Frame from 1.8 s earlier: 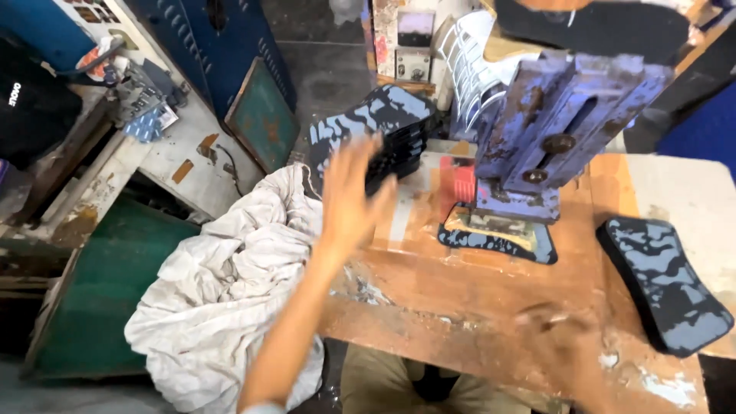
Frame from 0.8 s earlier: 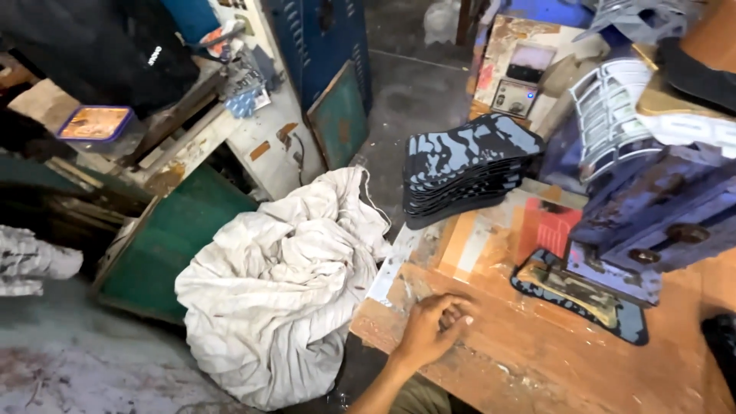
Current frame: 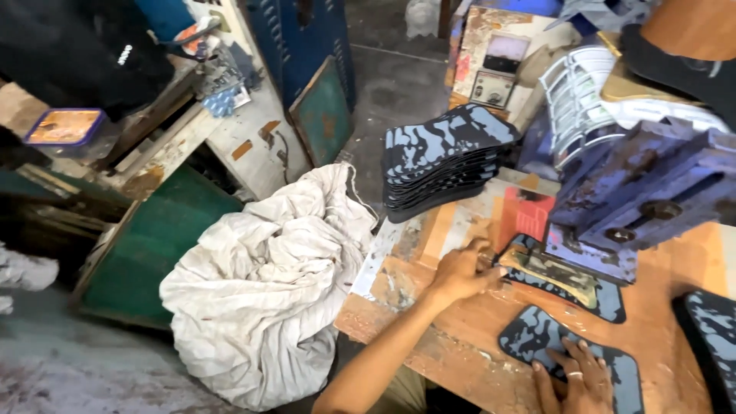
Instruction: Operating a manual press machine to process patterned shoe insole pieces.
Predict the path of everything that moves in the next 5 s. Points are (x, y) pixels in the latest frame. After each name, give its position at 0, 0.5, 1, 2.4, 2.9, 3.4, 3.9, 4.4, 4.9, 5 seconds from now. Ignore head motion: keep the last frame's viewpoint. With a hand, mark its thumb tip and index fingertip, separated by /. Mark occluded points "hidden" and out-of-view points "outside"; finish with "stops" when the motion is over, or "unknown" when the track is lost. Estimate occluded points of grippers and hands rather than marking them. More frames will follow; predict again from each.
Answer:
camouflage insole piece: (561, 282) (492, 284) (439, 306) (470, 152) stops
camouflage insole piece: (568, 356) (568, 359) (571, 295) (562, 291) (562, 291) (564, 292) (423, 305) (433, 314) (432, 315) (429, 283)
camouflage insole piece: (715, 339) (715, 339) (715, 339) (715, 339) outside (591, 362) (588, 320) (575, 293) (561, 295) (561, 295)
left hand: (500, 273)/(488, 242) (434, 295)/(438, 278) (399, 308)/(394, 309) (416, 147)/(399, 109) (445, 304)/(448, 286) (504, 282)/(497, 260) (382, 314)/(381, 308) (401, 312)/(398, 311) (398, 313)/(397, 306) (394, 281)/(393, 277)
right hand: (538, 366)/(555, 354) (500, 388)/(534, 351) (493, 314)/(522, 276) (538, 402)/(562, 365) (700, 379)/(711, 367) (534, 373)/(551, 360) (495, 365)/(521, 321) (496, 327)/(518, 292) (514, 403)/(529, 369) (569, 405)/(590, 368)

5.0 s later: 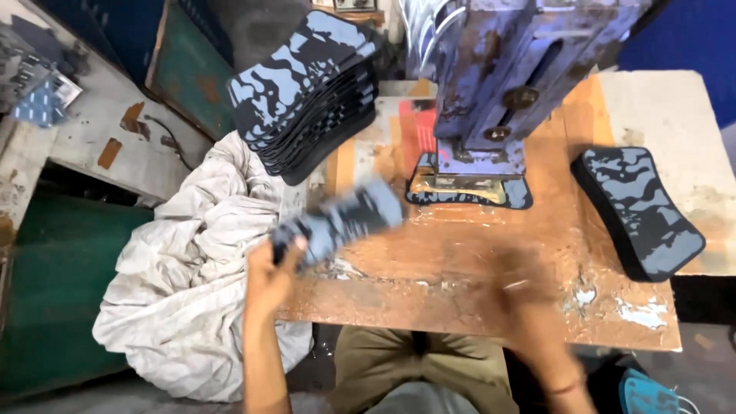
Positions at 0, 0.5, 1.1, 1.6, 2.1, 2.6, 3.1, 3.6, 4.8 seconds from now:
camouflage insole piece: (339, 223) (297, 65) (297, 65) (297, 65) (297, 65) (297, 65) hidden hidden hidden
camouflage insole piece: (469, 189) (469, 189) (475, 177) (345, 251) (356, 248) (349, 243) (305, 63) stops
camouflage insole piece: (642, 210) (623, 200) (484, 253) (479, 200) (469, 182) (470, 185) (470, 185) (470, 185) (367, 242)
camouflage insole piece: hidden hidden (641, 213) (641, 213) (641, 213) (641, 213) (641, 213) (558, 248) (475, 183)
left hand: (301, 235)/(301, 230) (244, 128)/(200, 97) (423, 186)/(412, 162) (312, 272)/(315, 263) (325, 263)/(326, 259) (317, 255)/(318, 250) (249, 118)/(203, 86) (375, 221)/(360, 192) (334, 259)/(330, 259)
right hand: (497, 286)/(507, 248) (609, 242)/(618, 233) (464, 274)/(475, 256) (423, 264)/(436, 213) (421, 251)/(433, 209) (444, 298)/(447, 261) (475, 296)/(489, 258) (536, 259)/(545, 235) (413, 234)/(431, 191)

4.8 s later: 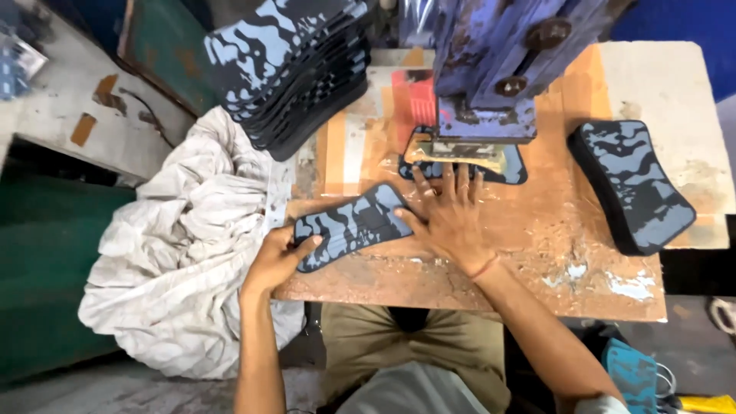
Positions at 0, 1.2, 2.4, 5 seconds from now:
camouflage insole piece: (352, 225) (271, 27) (271, 27) hidden
camouflage insole piece: (462, 161) (458, 159) (337, 242) (240, 16)
camouflage insole piece: (636, 184) (626, 177) (464, 170) (454, 169)
left hand: (318, 244)/(314, 244) (207, 49)/(144, 2) (300, 257)/(301, 255) (200, 53)/(161, 2)
right hand: (399, 215)/(417, 170) (589, 210)/(616, 189) (406, 222)/(420, 173) unknown

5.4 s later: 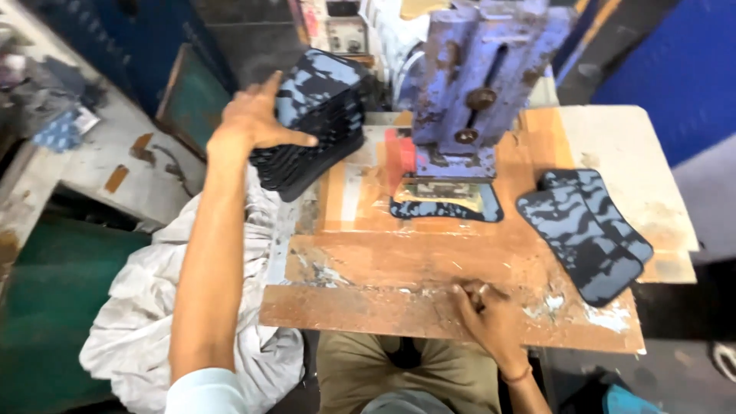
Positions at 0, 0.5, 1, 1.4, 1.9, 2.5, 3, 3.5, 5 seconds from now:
camouflage insole piece: (446, 205) (446, 205) (446, 205) (446, 205) (446, 205) (351, 251) (353, 262) (347, 251) (296, 92)
camouflage insole piece: (580, 244) (580, 244) (569, 223) (478, 268) (467, 261) (468, 247) (453, 205) (462, 205) (371, 241)
camouflage insole piece: (604, 213) (604, 213) (604, 213) (604, 213) (604, 213) (604, 213) (604, 213) (604, 213) (473, 257)
left hand: (309, 145)/(278, 68) (323, 156)/(295, 116) (402, 303)/(398, 264) (446, 320)/(411, 220) (397, 217)/(378, 185) (316, 279)/(318, 264) (320, 274)/(317, 276) (310, 262)/(303, 263) (334, 263)/(334, 240)
right hand: (459, 290)/(464, 292) (508, 273)/(527, 262) (554, 246)/(559, 236) (458, 287)/(473, 270) (444, 279)/(456, 265) (418, 308)/(430, 260) (403, 253)/(415, 213) (453, 308)/(459, 274) (421, 318)/(435, 269)

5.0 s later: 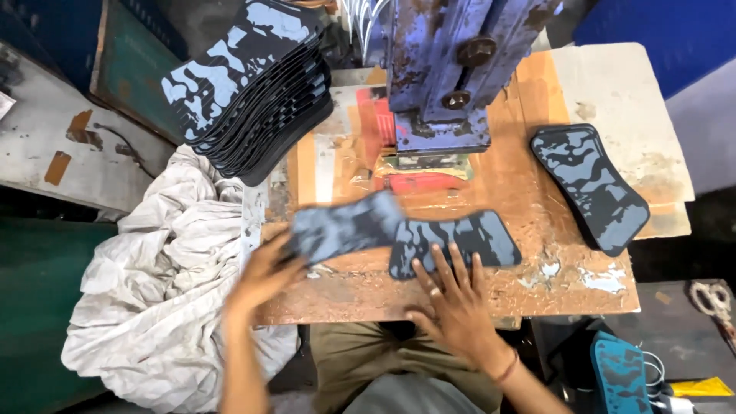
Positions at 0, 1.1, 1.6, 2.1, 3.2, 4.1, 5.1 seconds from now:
camouflage insole piece: (345, 228) (324, 241) (216, 66) (242, 59) (242, 59) (242, 59) hidden
camouflage insole piece: (455, 244) (434, 176) (434, 176) (434, 176) (332, 245) (297, 205) (232, 62)
camouflage insole piece: (591, 187) (591, 187) (576, 177) (465, 246) (434, 174) stops
camouflage insole piece: hidden hidden hidden (587, 199) (587, 199) (587, 199) (448, 244)
left hand: (308, 255)/(305, 230) (289, 256)/(287, 256) (179, 95)/(132, 51) (370, 201)/(349, 166) (295, 259)/(293, 266) (253, 224)/(257, 222) (380, 187)/(371, 165)
right hand: (405, 306)/(415, 255) (419, 283)/(425, 247) (555, 204)/(575, 178) (437, 264)/(450, 240) (373, 232)/(388, 187) (490, 244)/(519, 212) (427, 261)/(436, 235)

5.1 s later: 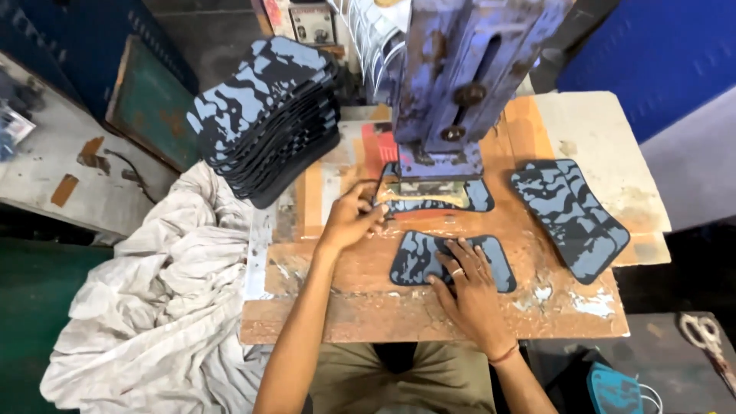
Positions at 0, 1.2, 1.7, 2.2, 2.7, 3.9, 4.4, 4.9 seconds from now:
camouflage insole piece: (435, 195) (328, 270) (324, 258) (255, 102) (255, 102) (255, 102) (255, 102) hidden
camouflage insole piece: (452, 262) (434, 196) (434, 196) (434, 196) (434, 196) (341, 276) (337, 280) (224, 80)
camouflage insole piece: (570, 219) (570, 219) (570, 219) (520, 248) (463, 273) (435, 201) (426, 202) (426, 202)
left hand: (386, 208)/(377, 187) (296, 291)/(296, 286) (283, 274)/(282, 267) (208, 141)/(149, 102) (383, 215)/(367, 189) (302, 284)/(299, 289) (301, 298)/(301, 296) (194, 111)/(170, 81)
right hand: (432, 279)/(440, 254) (407, 301)/(414, 266) (448, 291)/(456, 254) (520, 266)/(529, 238) (446, 278)/(457, 260) (382, 254)/(395, 210) (412, 314)/(416, 275) (539, 227)/(572, 199)

